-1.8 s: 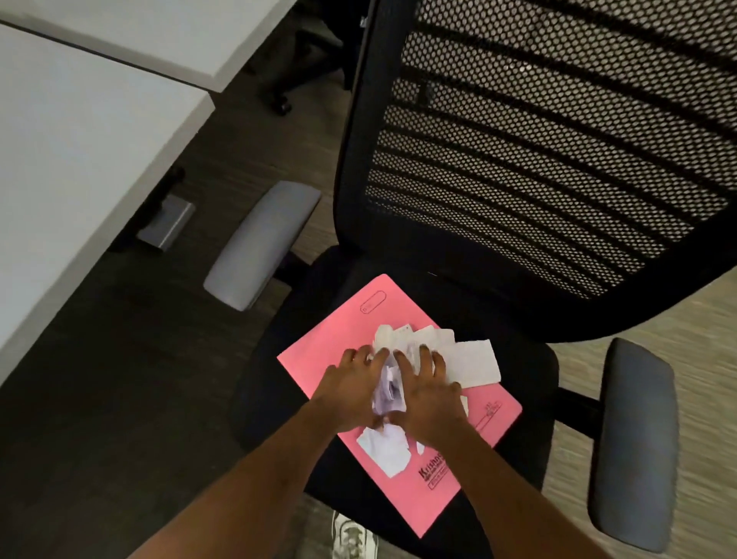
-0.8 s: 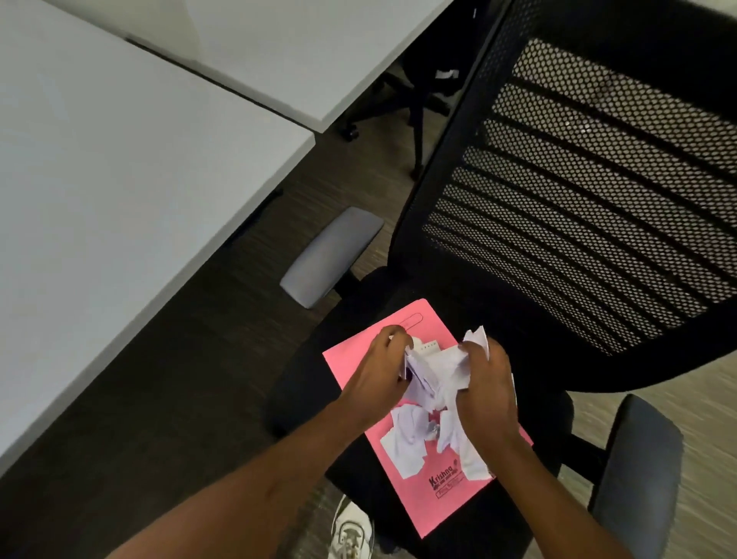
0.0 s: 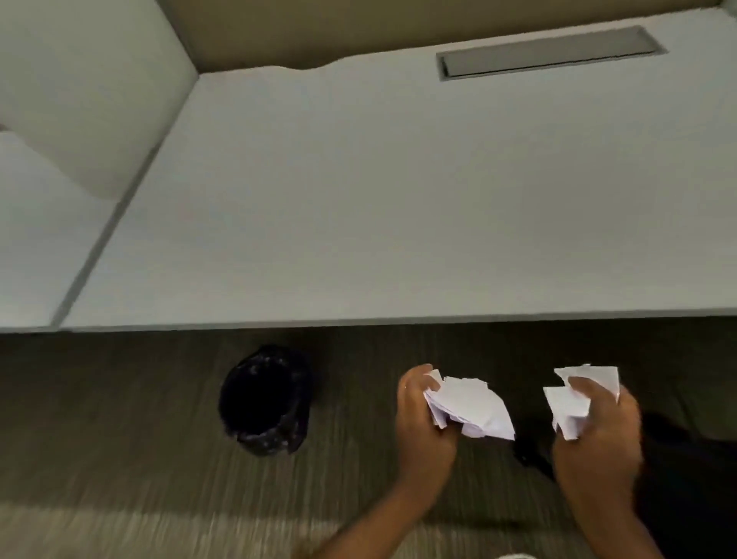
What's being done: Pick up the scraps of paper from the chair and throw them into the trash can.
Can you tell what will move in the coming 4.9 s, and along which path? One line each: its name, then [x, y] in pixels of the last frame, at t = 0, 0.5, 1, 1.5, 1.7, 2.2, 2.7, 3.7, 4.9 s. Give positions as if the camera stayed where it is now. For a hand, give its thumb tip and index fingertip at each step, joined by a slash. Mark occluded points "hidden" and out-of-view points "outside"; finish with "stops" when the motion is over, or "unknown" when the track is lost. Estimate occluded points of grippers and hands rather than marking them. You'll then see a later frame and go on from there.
bunch of white paper scraps: [470, 407] [218, 415] [242, 406] [251, 409] [251, 409] hidden hidden hidden hidden
bunch of white paper scraps: [582, 395] [263, 388] [250, 390] hidden hidden hidden hidden hidden hidden
bunch of white paper scraps: outside outside outside outside outside outside outside outside [226, 402]
bunch of white paper scraps: hidden hidden hidden hidden outside outside outside outside [247, 384]
left hand: [466, 400]/[443, 372] [208, 422]/[198, 416] [253, 408]/[224, 387] [305, 394]/[288, 371] [395, 421]/[384, 373] outside outside outside [216, 403]/[211, 392]
right hand: [557, 429]/[565, 383] [269, 400]/[258, 388] [244, 400]/[247, 379] [311, 376]/[323, 335] [418, 399]/[449, 361] outside outside outside [240, 408]/[237, 392]

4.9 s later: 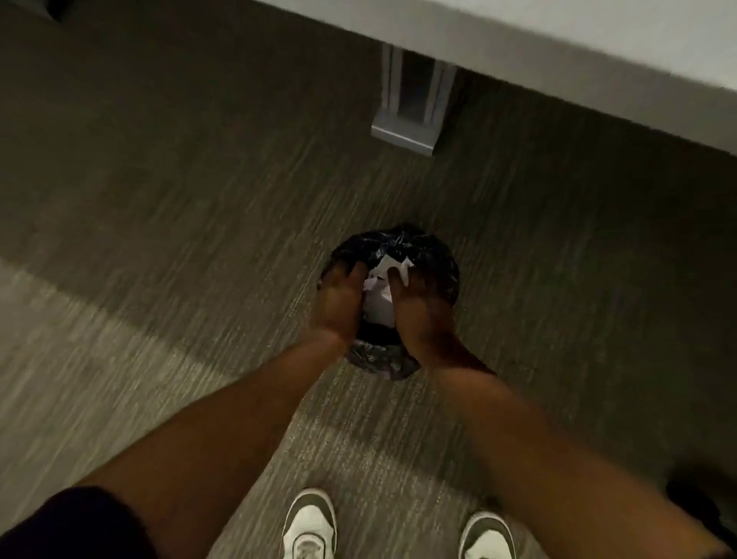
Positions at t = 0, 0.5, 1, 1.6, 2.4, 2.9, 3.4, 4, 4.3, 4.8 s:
left hand: [368, 286]/[360, 264] [388, 329]/[383, 282] [648, 498]/[689, 383] outside outside outside outside outside unknown
right hand: [395, 308]/[394, 282] [401, 340]/[414, 285] outside unknown

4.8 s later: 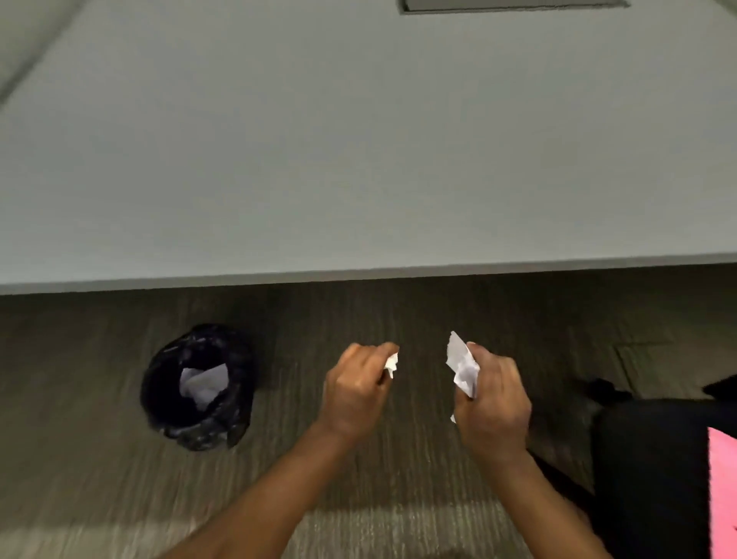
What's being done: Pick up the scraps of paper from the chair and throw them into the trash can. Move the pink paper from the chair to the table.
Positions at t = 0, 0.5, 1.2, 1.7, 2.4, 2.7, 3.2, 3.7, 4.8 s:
small bunch of white paper scraps: [391, 364] [127, 405] [163, 389] hidden hidden hidden hidden hidden hidden
bunch of white paper scraps: [462, 364] [123, 367] [157, 375] hidden hidden hidden hidden hidden hidden
pink paper folder: [726, 501] [726, 501] [726, 501] [726, 501] [726, 501] [726, 501] outside outside outside
left hand: [373, 369]/[388, 349] [102, 430]/[103, 402] [161, 399]/[136, 378] [175, 379]/[153, 351] [405, 401]/[390, 329] [657, 479]/[635, 393] outside [730, 557]/[721, 523] [596, 60]/outside
right hand: [471, 371]/[479, 347] [143, 379]/[150, 354] [157, 383]/[183, 359] [162, 373]/[178, 339] [443, 366]/[502, 333] outside outside outside outside

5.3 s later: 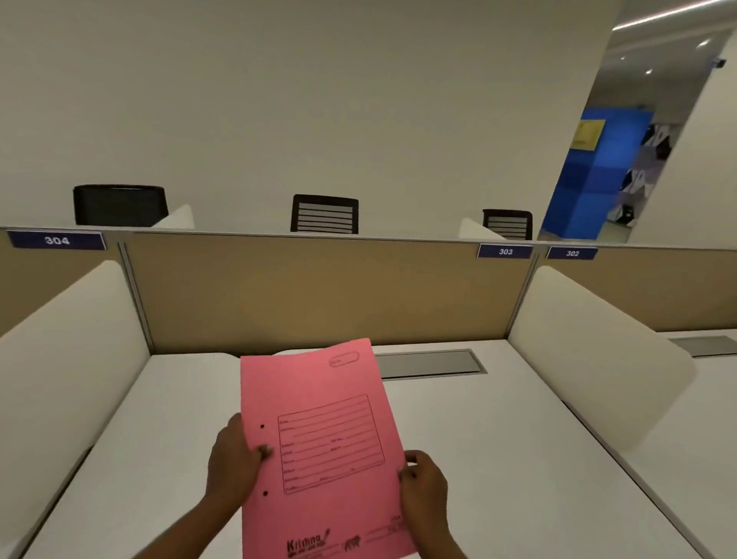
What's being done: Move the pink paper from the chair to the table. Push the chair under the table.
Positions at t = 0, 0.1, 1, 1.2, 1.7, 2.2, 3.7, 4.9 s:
pink paper folder: [326, 455] [318, 433] [318, 386] [315, 386] [313, 385] [314, 377] stops
left hand: [268, 444]/[260, 432] [263, 419]/[258, 412] [292, 371]/[284, 361] [289, 372]/[281, 361] [289, 374]/[283, 367] [339, 368]/[330, 347] unknown
right hand: [408, 472]/[396, 461] [392, 444]/[383, 435] [356, 383]/[354, 386] [353, 384]/[353, 388] [342, 379]/[354, 378] [363, 383]/[387, 348] unknown

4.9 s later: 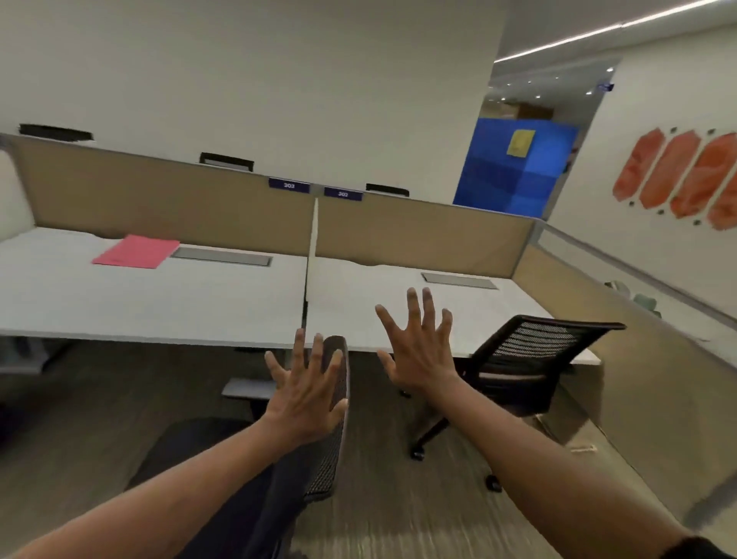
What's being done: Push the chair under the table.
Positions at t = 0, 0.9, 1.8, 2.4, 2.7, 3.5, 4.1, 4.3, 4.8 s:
black mesh office chair with grey armrests: [271, 484] [271, 484] [241, 494] [178, 494] [154, 487] [103, 437] [90, 408] [94, 401] [109, 383]
left hand: [344, 406]/[334, 353] [367, 396]/[307, 380] [299, 462]/[281, 439] [135, 491]/[139, 461] [57, 479]/[75, 449] outside outside outside [10, 311]/[24, 311]
right hand: [380, 356]/[384, 304] [351, 377]/[320, 354] [320, 396]/[297, 389] [221, 432]/[208, 414] [154, 435]/[152, 419] [32, 382]/[53, 365] [25, 337]/[52, 328] [35, 327]/[60, 320] [65, 315]/[86, 307]

